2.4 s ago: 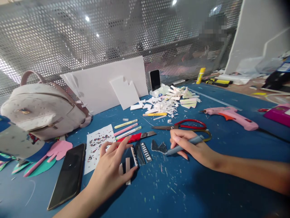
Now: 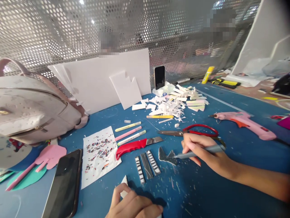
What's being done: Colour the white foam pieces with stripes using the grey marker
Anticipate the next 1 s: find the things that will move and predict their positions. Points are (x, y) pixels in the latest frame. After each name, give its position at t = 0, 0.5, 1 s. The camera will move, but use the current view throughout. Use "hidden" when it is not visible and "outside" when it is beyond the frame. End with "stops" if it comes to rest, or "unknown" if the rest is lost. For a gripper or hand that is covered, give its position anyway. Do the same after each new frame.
plain white foam strip: hidden (147, 189) (144, 197)

